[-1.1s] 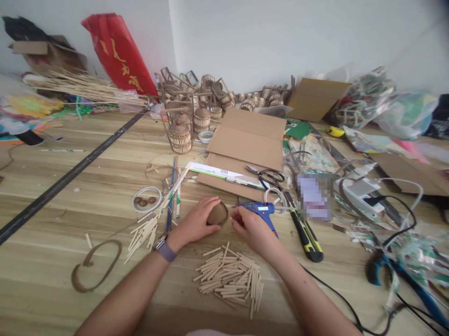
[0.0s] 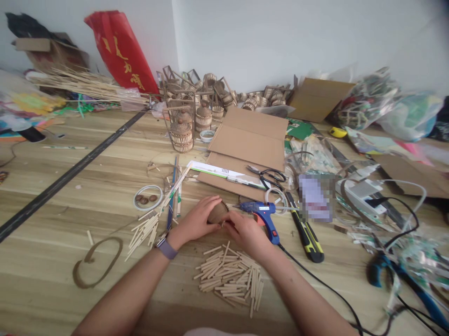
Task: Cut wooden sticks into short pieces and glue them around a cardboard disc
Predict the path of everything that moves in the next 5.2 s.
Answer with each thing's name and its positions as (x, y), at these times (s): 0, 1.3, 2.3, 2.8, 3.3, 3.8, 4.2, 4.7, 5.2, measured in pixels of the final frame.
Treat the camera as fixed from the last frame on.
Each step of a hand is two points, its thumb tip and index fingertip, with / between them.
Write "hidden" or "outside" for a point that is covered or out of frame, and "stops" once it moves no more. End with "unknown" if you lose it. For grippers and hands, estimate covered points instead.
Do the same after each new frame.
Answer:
blue hot glue gun: (265, 213) (265, 213) (268, 214) (259, 225) (257, 229) (256, 229) (256, 229) (253, 230) (252, 231)
left hand: (221, 226)/(225, 200) (222, 229)/(226, 202) (219, 226)/(223, 201) (219, 226)/(223, 201) (218, 226)/(224, 204) (215, 224)/(219, 221) (217, 222)/(221, 223) stops
right hand: (227, 223)/(222, 224) (229, 224)/(221, 216) (261, 222)/(265, 228) (249, 232)/(244, 228) (245, 235)/(239, 226) (246, 236)/(241, 227) stops

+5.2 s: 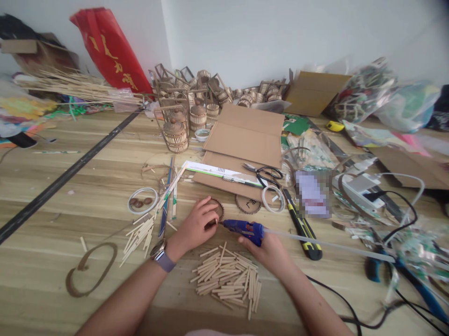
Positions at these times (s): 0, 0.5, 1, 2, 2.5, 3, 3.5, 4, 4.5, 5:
blue hot glue gun: (249, 231) (249, 230) (249, 230) (249, 229) (265, 209) stops
short wooden stick: (223, 250) (223, 250) (223, 250) (223, 250) (223, 250) (224, 249) (230, 218) (222, 222) stops
left hand: (213, 222)/(217, 224) (213, 223)/(217, 225) (213, 222)/(218, 224) (213, 223)/(217, 224) (212, 225)/(219, 219) (212, 224)/(221, 206) stops
right hand: (239, 235)/(238, 230) (240, 235)/(240, 229) (240, 235)/(239, 229) (240, 235)/(239, 229) (268, 215)/(266, 217) (223, 251)/(223, 259) (233, 219)/(229, 221) (226, 224)/(219, 225) stops

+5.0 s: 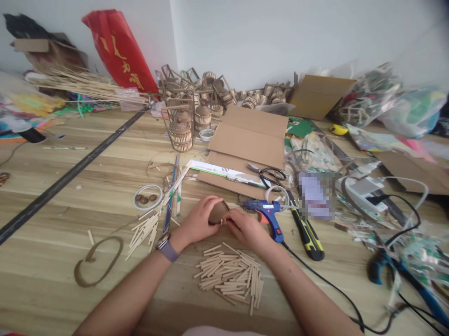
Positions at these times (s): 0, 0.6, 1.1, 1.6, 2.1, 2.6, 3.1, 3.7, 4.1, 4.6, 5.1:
blue hot glue gun: (267, 210) (267, 210) (267, 210) (267, 210) (267, 210) (267, 210) (266, 209) (269, 211) (263, 224) (255, 231) (253, 232)
right hand: (228, 221)/(222, 224) (228, 221)/(222, 223) (223, 225)/(221, 224) (227, 220)/(224, 223) (227, 219)/(226, 222) (227, 219)/(226, 224) (255, 211)/(258, 216) (266, 219)/(269, 224) (253, 232)/(249, 229) (245, 237)/(240, 230) (244, 238)/(240, 231)

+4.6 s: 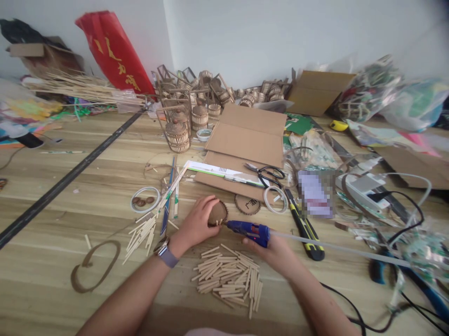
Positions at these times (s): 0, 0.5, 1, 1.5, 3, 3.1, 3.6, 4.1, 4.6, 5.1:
blue hot glue gun: (254, 231) (252, 232) (252, 232) (252, 232) (269, 215) (270, 209) stops
short wooden stick: (228, 249) (228, 249) (228, 249) (228, 249) (228, 249) (228, 249) (228, 248) (233, 232) (223, 225) (223, 226)
right hand: (243, 238)/(239, 231) (242, 238)/(239, 232) (242, 238)/(239, 230) (242, 238)/(238, 229) (257, 219)/(253, 221) (266, 214)/(259, 220) (237, 238)/(235, 244) (235, 232)/(227, 227) (226, 226)/(222, 226) (226, 227)/(222, 227)

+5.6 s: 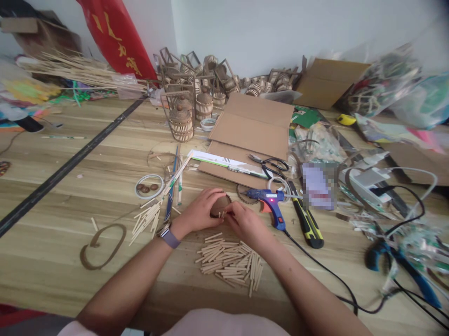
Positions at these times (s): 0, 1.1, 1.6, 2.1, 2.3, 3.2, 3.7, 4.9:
blue hot glue gun: (271, 199) (271, 199) (271, 199) (271, 199) (270, 199) (258, 230) (254, 232) (253, 233)
left hand: (221, 218)/(228, 196) (217, 231)/(214, 189) (229, 297)/(230, 244) (217, 227)/(216, 193) (220, 223)/(223, 188) (215, 216)/(222, 191) stops
right hand: (228, 215)/(224, 214) (242, 263)/(239, 234) (225, 293)/(222, 243) (273, 208)/(278, 206) (265, 205)/(271, 210) (245, 235)/(250, 237) (241, 236)/(251, 240) (240, 236)/(250, 240)

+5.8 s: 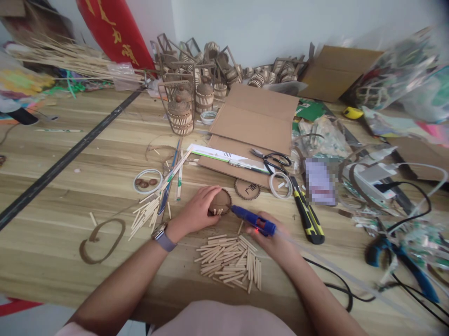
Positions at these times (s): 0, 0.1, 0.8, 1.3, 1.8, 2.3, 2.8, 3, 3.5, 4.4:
blue hot glue gun: (259, 223) (265, 218) (273, 196) (273, 196) (273, 196) (273, 196) (273, 196) (273, 196) (273, 196) (261, 218)
short wooden stick: (241, 227) (241, 227) (241, 229) (244, 216) (224, 213) (223, 213) (222, 214) (222, 214) (222, 211) (221, 209)
right hand: (245, 225)/(251, 227) (250, 220)/(254, 221) (248, 225)/(238, 226) (244, 217)/(238, 215) (228, 214)/(225, 216) (226, 214)/(223, 217) (225, 213)/(223, 217) (225, 214)/(221, 215) (279, 198)/(281, 203) (250, 226)/(248, 224)

